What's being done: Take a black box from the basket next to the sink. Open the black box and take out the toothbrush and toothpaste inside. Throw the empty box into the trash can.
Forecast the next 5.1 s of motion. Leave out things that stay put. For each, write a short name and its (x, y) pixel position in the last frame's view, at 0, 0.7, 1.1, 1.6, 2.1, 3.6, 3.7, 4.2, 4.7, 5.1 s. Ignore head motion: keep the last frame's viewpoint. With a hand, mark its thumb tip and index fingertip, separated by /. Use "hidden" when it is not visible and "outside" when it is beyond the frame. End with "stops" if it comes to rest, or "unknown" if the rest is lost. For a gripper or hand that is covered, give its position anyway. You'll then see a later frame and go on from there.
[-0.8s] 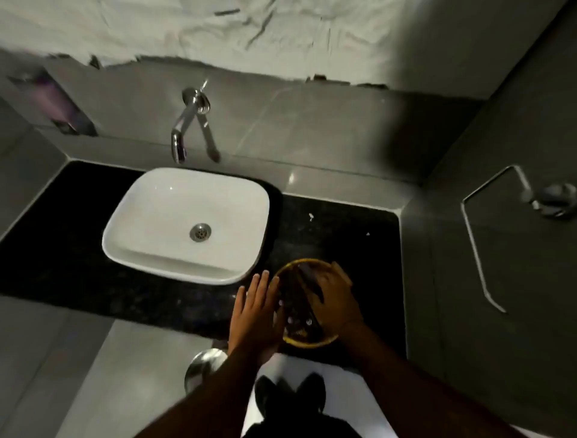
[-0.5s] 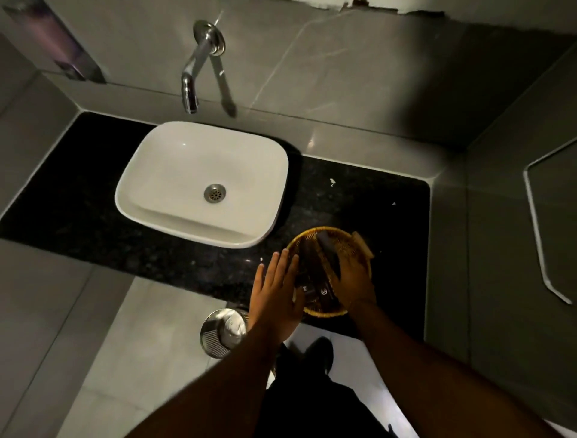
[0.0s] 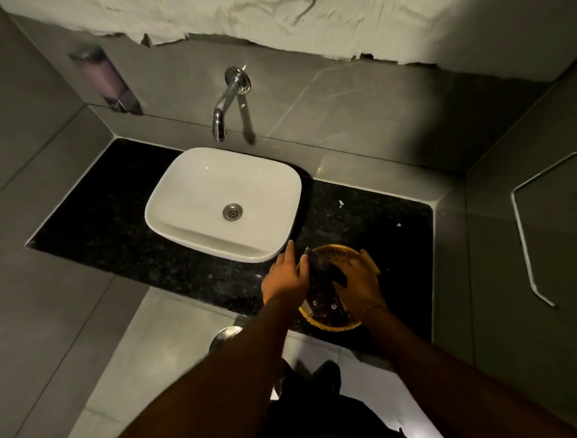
slim black box: (327, 268) (321, 257) (319, 255) (323, 231) (324, 235) (289, 245) (287, 243) (278, 263) (235, 290) (190, 348)
white toothbrush: hidden hidden hidden hidden hidden (319, 220) (319, 215) (335, 212) (290, 245) (226, 296)
small white and blue toothpaste tube: hidden hidden hidden hidden hidden (329, 201) (330, 196) (358, 202) (307, 213) (231, 265)
left hand: (305, 256)/(292, 242) (289, 246)/(301, 237) (280, 242)/(293, 239) (315, 269)/(308, 248) (321, 240)/(320, 229) (304, 236)/(308, 237) (304, 229)/(307, 232) (286, 234)/(296, 243) (228, 265)/(233, 270) (179, 343)/(175, 341)
right hand: (337, 283)/(332, 265) (319, 266)/(318, 249) (316, 267)/(316, 256) (315, 222)/(327, 222) (337, 235)/(331, 239) (317, 205)/(314, 208) (319, 202)/(317, 204) (347, 200)/(344, 202) (298, 221)/(296, 226) (226, 276)/(224, 280)

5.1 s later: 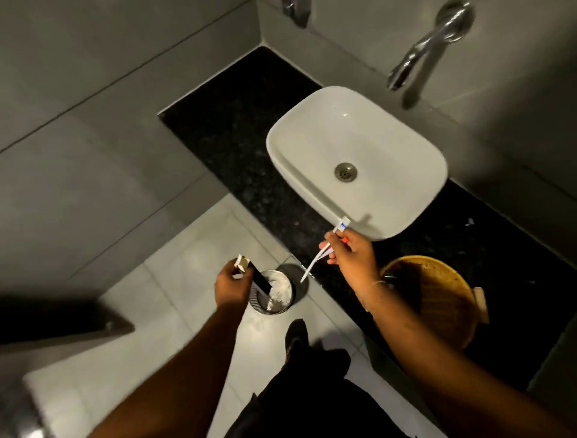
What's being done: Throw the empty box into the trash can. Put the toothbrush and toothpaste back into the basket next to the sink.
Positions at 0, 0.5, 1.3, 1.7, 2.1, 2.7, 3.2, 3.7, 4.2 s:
white toothbrush: (320, 256) (326, 281) (425, 295) (445, 314) (428, 302) (436, 308) (436, 308) (430, 311) (439, 309)
small white and blue toothpaste tube: (341, 228) (345, 259) (457, 280) (469, 290) (450, 314) (442, 306) (447, 308) (442, 308) (450, 303)
left hand: (252, 270)/(248, 265) (251, 291)/(235, 283) (422, 299)/(420, 291) (447, 315)/(444, 306) (430, 300)/(426, 296) (433, 307)/(431, 306) (434, 300)/(439, 304) (430, 310)/(427, 304) (437, 297)/(431, 288)
right hand: (329, 236)/(326, 239) (335, 265)/(331, 271) (438, 279)/(432, 286) (450, 302)/(458, 302) (450, 305)/(455, 298) (442, 310)/(449, 309) (456, 320)/(454, 319) (450, 319)/(449, 322) (450, 302)/(444, 314)

